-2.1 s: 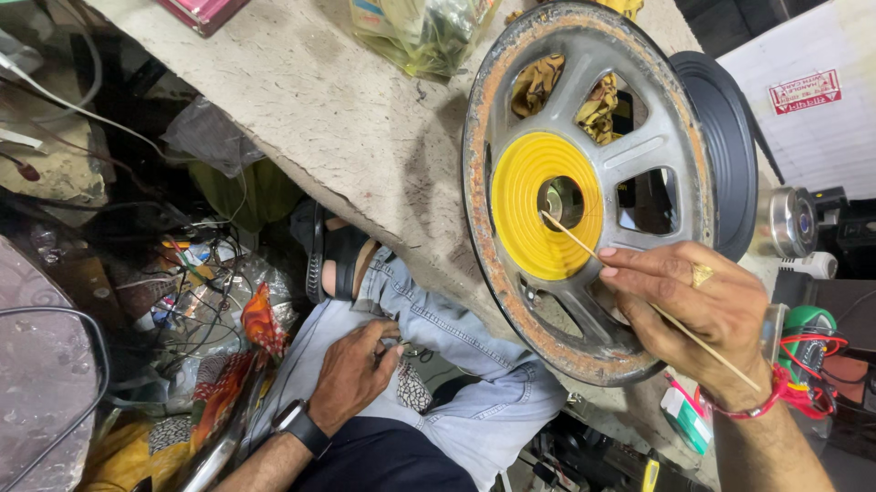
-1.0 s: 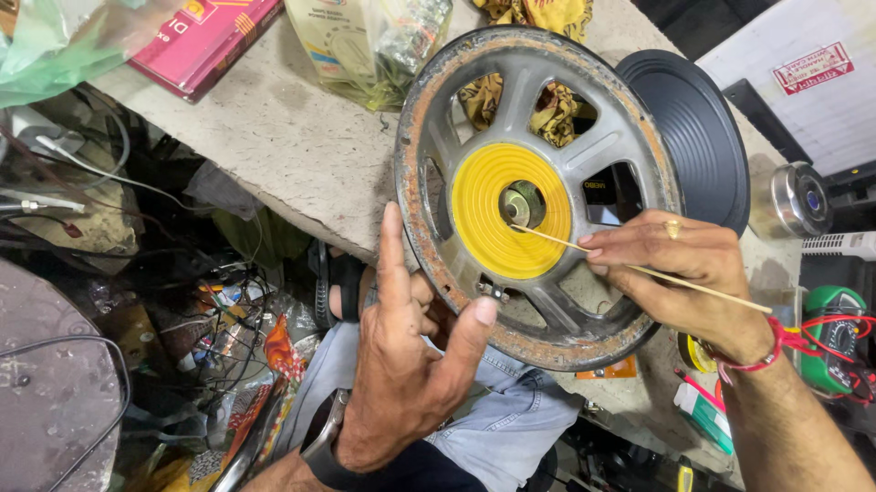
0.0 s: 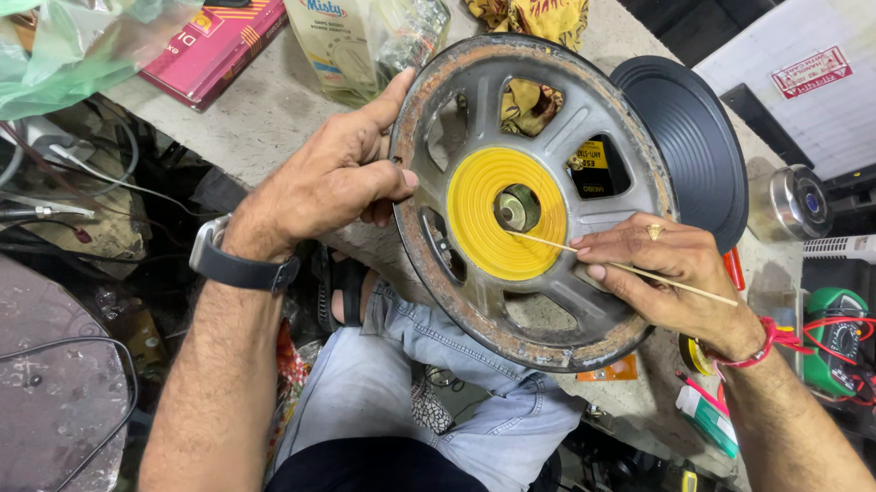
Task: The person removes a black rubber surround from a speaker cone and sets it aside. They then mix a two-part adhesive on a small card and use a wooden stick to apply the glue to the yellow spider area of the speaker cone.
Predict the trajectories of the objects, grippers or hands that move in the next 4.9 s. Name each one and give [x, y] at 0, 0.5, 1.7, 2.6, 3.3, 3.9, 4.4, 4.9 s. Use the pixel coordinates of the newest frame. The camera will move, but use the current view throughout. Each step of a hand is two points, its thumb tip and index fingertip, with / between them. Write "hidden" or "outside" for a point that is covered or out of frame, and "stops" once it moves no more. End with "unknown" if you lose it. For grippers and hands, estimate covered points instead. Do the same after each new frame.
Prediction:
thin wooden stick: [623, 268] [826, 385] [691, 462] [680, 458] [855, 399] [577, 329] [551, 297] [575, 287]
left hand: [401, 177]/[406, 73] [354, 187]/[343, 144] [621, 402]/[627, 362] [590, 409]/[604, 377] [427, 391]/[432, 372] [345, 371]/[343, 352] [333, 365]/[332, 344] [332, 369]/[333, 346]
right hand: [597, 273]/[586, 259] [792, 388]/[805, 381] [697, 462]/[689, 459] [678, 458]/[686, 453] [855, 448]/[842, 450] [545, 307]/[543, 298] [524, 283]/[519, 273] [539, 266]/[539, 261]

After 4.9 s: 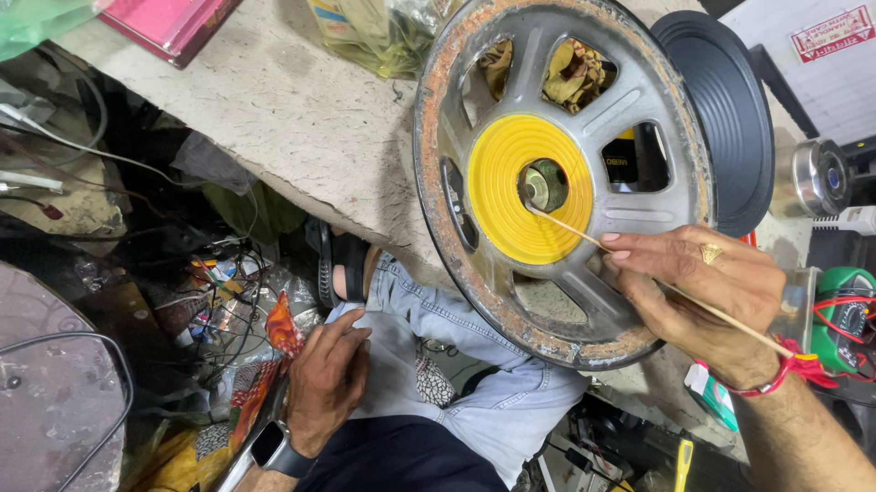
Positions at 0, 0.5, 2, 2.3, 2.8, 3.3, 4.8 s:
metal speaker frame with yellow spider: [542, 186] [542, 186] [542, 186] [535, 180] [532, 177] [535, 176] [525, 175]
thin wooden stick: [661, 283] [692, 205] [694, 203] [703, 201] [702, 186] [696, 179] [710, 203]
left hand: [364, 353]/[366, 330] [365, 351]/[365, 330] [504, 369]/[389, 253] [531, 344]/[429, 232] [466, 277]/[413, 142] [418, 116]/[409, 30] [431, 266]/[414, 117]
right hand: [616, 259]/[621, 254] [642, 206]/[652, 195] [631, 208]/[634, 192] [640, 205]/[643, 189] [646, 194]/[653, 182] [624, 187]/[628, 168] [638, 201]/[641, 186]

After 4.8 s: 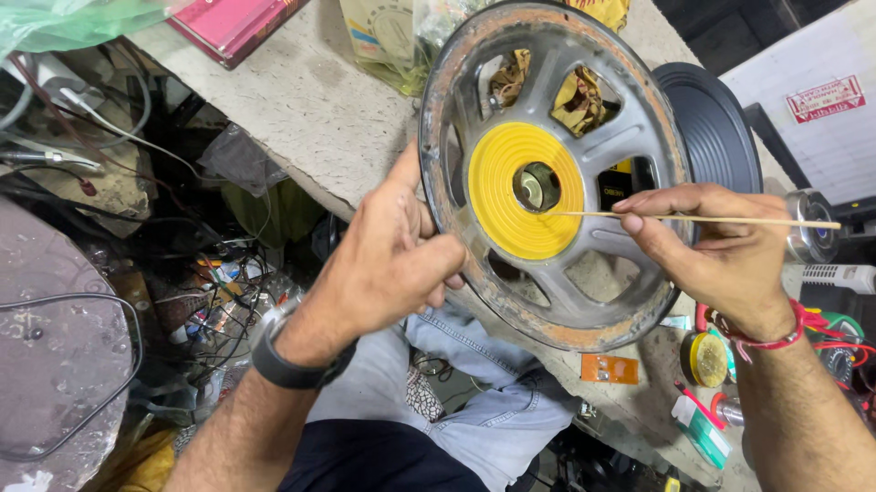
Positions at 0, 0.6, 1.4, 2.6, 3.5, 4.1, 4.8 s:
thin wooden stick: [691, 219] [638, 211] [694, 207] [648, 214] [796, 302] [666, 485] [668, 471]
small orange mixing card: [609, 369] [609, 369] [609, 369] [609, 369] [609, 369] [653, 394] [643, 392]
left hand: [453, 241]/[452, 121] [484, 246]/[405, 139] [453, 217]/[438, 95] [505, 292]/[426, 173] [448, 265]/[423, 210] [629, 410]/[644, 367] [625, 415]/[640, 356]
right hand: [631, 214]/[634, 201] [590, 208]/[585, 196] [629, 209]/[630, 197] [605, 213]/[602, 207] [794, 321]/[809, 321] [655, 474]/[667, 480] [673, 472]/[667, 475]

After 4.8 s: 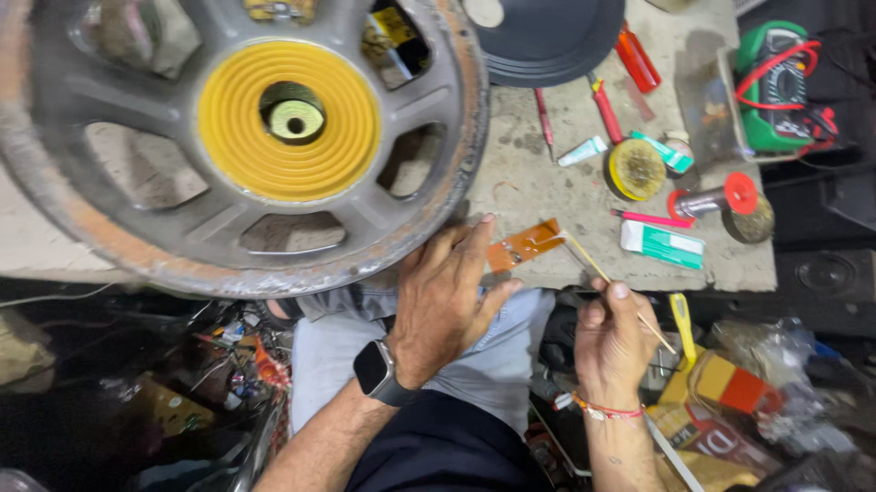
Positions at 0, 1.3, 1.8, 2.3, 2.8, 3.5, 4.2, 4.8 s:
metal speaker frame with yellow spider: [292, 113] [301, 108] [301, 104] [303, 101] [305, 106] [304, 103] [311, 101] [263, 96]
thin wooden stick: [616, 290] [624, 285] [621, 281] [618, 284] [626, 279] [612, 278] [654, 296] [544, 184]
left hand: [510, 287]/[485, 220] [286, 273]/[83, 257] [288, 281]/[84, 266] [291, 273]/[91, 261] [293, 278]/[92, 272] [299, 270]/[87, 271] [282, 268]/[69, 282] [189, 296]/outside
right hand: [620, 288]/[617, 294] [632, 284]/[624, 285] [628, 278]/[616, 278] [621, 284]/[617, 280] [641, 277]/[625, 283] [629, 273]/[613, 284] [641, 293]/[648, 282] [523, 188]/[540, 176]

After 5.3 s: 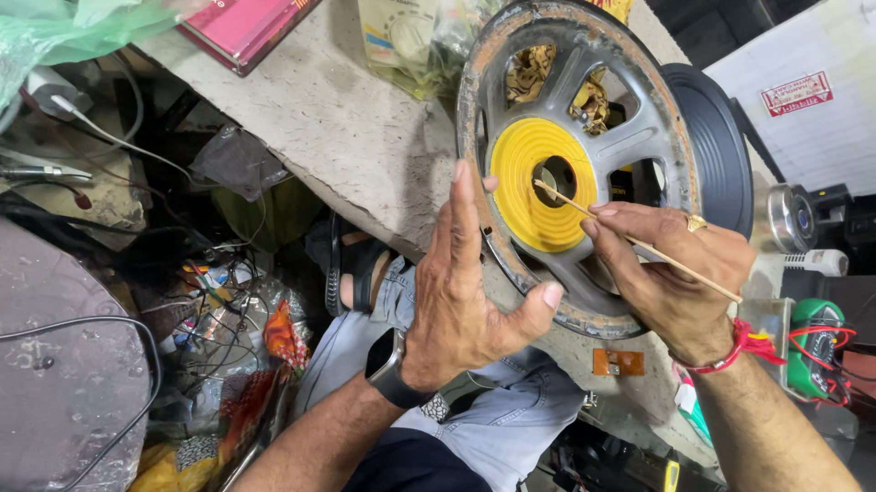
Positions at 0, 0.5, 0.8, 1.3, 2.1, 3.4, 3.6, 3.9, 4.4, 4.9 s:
metal speaker frame with yellow spider: [553, 182] [544, 175] [548, 176] [549, 179] [547, 182] [531, 200] stops
thin wooden stick: [638, 241] [636, 243] [665, 231] [671, 227] [672, 225] [674, 265] [672, 288] [654, 286] [642, 276] [637, 269]
left hand: [553, 292]/[450, 175] [552, 290]/[452, 172] [546, 286]/[446, 163] [507, 242]/[430, 107] [491, 211]/[436, 52] [448, 221]/[432, 129] [452, 222]/[434, 130] [454, 223]/[438, 131] stops
right hand: [595, 228]/[608, 212] [594, 225]/[603, 212] [618, 218]/[628, 206] [627, 222]/[634, 205] [626, 216]/[636, 206] [628, 249]/[635, 236] [620, 258]/[618, 246] [613, 265]/[610, 257] stops

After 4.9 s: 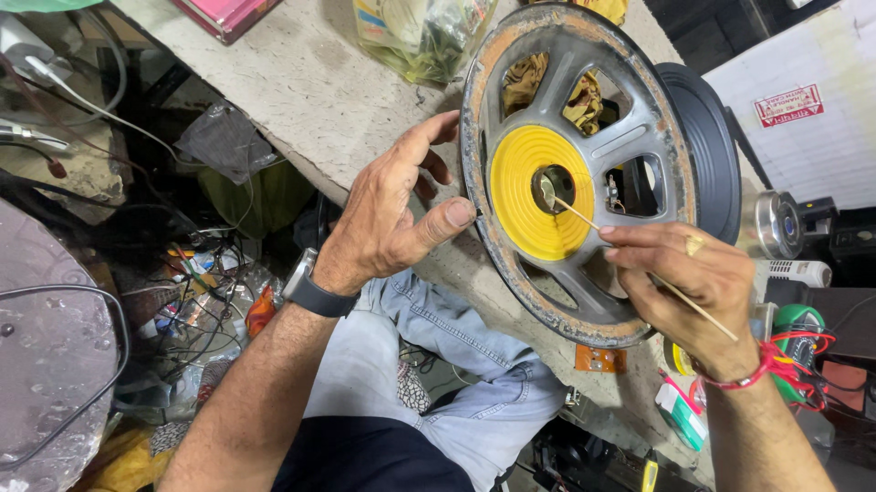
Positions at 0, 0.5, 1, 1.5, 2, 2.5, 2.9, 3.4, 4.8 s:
thin wooden stick: [645, 268] [639, 264] [664, 272] [688, 289] [675, 275] [664, 258] [697, 244] [729, 226] [660, 217]
left hand: [472, 215]/[451, 112] [473, 217]/[454, 112] [474, 214]/[456, 110] [470, 214]/[453, 111] [466, 214]/[450, 112] [467, 215]/[447, 114] [493, 255]/[444, 115] [469, 106]/[503, 74] [468, 103]/[501, 83]
right hand: [624, 262]/[615, 256] [623, 263]/[610, 255] [634, 258]/[636, 251] [641, 263]/[639, 260] [641, 259]/[639, 256] [638, 246]/[634, 240] [655, 229]/[658, 216] [667, 225]/[679, 208] [607, 210]/[620, 203]

